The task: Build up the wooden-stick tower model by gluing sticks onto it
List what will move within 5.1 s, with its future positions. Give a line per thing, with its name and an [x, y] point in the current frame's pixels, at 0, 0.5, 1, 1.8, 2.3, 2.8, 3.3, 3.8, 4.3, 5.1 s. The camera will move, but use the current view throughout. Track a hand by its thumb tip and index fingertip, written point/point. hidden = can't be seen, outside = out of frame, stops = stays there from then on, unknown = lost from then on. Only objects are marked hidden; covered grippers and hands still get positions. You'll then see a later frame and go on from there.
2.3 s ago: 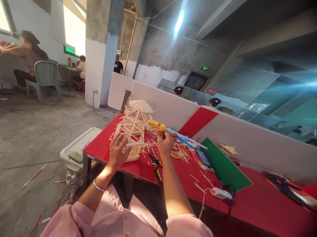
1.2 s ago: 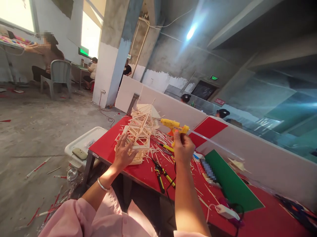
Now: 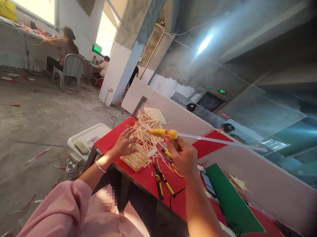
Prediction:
yellow hot glue gun: [165, 134] [160, 134] [160, 144] [159, 151] [174, 155] [168, 141] [150, 128] [153, 126] [151, 123] [160, 122]
left hand: [139, 152]/[136, 143] [149, 158]/[147, 150] [137, 145]/[137, 139] [144, 160]/[142, 150] [136, 163]/[139, 149] [135, 157]/[138, 149] [135, 157]/[137, 149] [134, 156]/[136, 148] [122, 151]/[135, 145] [135, 142]/[135, 140]
right hand: [167, 141]/[167, 137] [161, 139]/[163, 137] [161, 151]/[163, 147] [163, 160]/[163, 151] [179, 164]/[179, 155] [172, 148]/[172, 143] [154, 132]/[158, 135] [157, 129]/[160, 131] [155, 126]/[159, 129] [165, 127]/[166, 127]

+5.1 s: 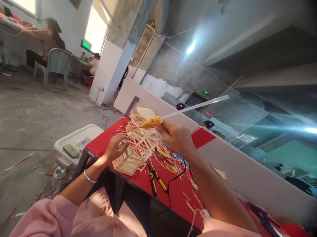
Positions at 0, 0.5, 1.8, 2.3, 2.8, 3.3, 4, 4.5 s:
yellow hot glue gun: [153, 122] [186, 144] [192, 157] [201, 143] [194, 143] [193, 146] [191, 145] [195, 145]
open-frame wooden-stick tower model: [135, 149] [140, 146] [142, 147] [141, 153] [140, 159] stops
left hand: [129, 142]/[129, 141] [139, 155]/[135, 146] [138, 148]/[136, 150] [144, 142]/[140, 141] [143, 147]/[138, 145] stops
right hand: [158, 127]/[159, 127] [191, 148]/[186, 157] [184, 160]/[187, 164] [200, 151]/[206, 147] [198, 153]/[200, 148] [199, 155]/[201, 150] [197, 155]/[199, 150] [200, 155]/[203, 150]

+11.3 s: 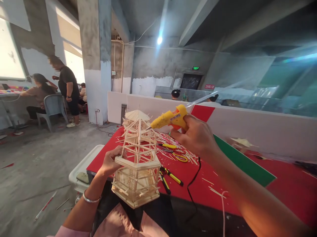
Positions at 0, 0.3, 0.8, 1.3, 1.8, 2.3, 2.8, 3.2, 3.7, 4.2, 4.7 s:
yellow hot glue gun: [170, 118] [172, 124] [172, 128] [173, 130] [172, 135] [162, 134] [160, 136] [169, 133] [165, 132] [165, 121] [161, 120]
open-frame wooden-stick tower model: [138, 165] [136, 159] [135, 151] [135, 147] [132, 148] [132, 147] stops
left hand: [128, 159]/[125, 161] [130, 155]/[127, 158] [128, 153]/[126, 155] [137, 162]/[135, 155] [128, 154]/[129, 156] [126, 154]/[128, 154] [128, 154]/[129, 154] [129, 154]/[129, 154] [133, 162]/[132, 154] [128, 143]/[126, 148] [129, 135]/[125, 139]
right hand: [172, 128]/[173, 123] [173, 133]/[176, 129] [166, 137]/[174, 138] [171, 137]/[172, 139] [172, 140]/[176, 144] [163, 138]/[166, 137] [163, 139]/[164, 134] [168, 138]/[170, 138] [165, 136]/[168, 139] [164, 126]/[169, 127] [162, 123]/[166, 120]

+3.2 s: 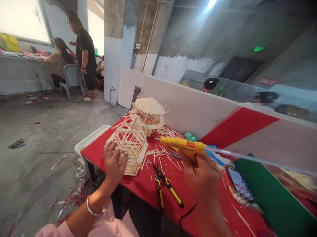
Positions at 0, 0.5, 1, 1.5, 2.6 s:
yellow hot glue gun: [184, 145] [179, 139] [185, 125] [179, 121] [176, 122]
left hand: [124, 153]/[124, 152] [128, 162]/[127, 154] [125, 140]/[122, 145] [128, 132]/[121, 135] [130, 135]/[127, 138]
right hand: [181, 153]/[184, 152] [177, 146]/[181, 150] [181, 132]/[187, 135] [179, 127]/[186, 122] [182, 128]/[184, 123]

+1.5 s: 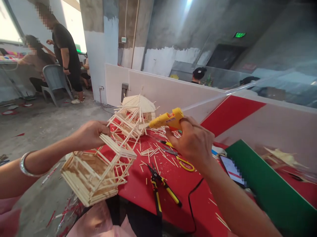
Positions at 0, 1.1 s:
left hand: [112, 139]/[105, 144] [115, 142]/[113, 146]

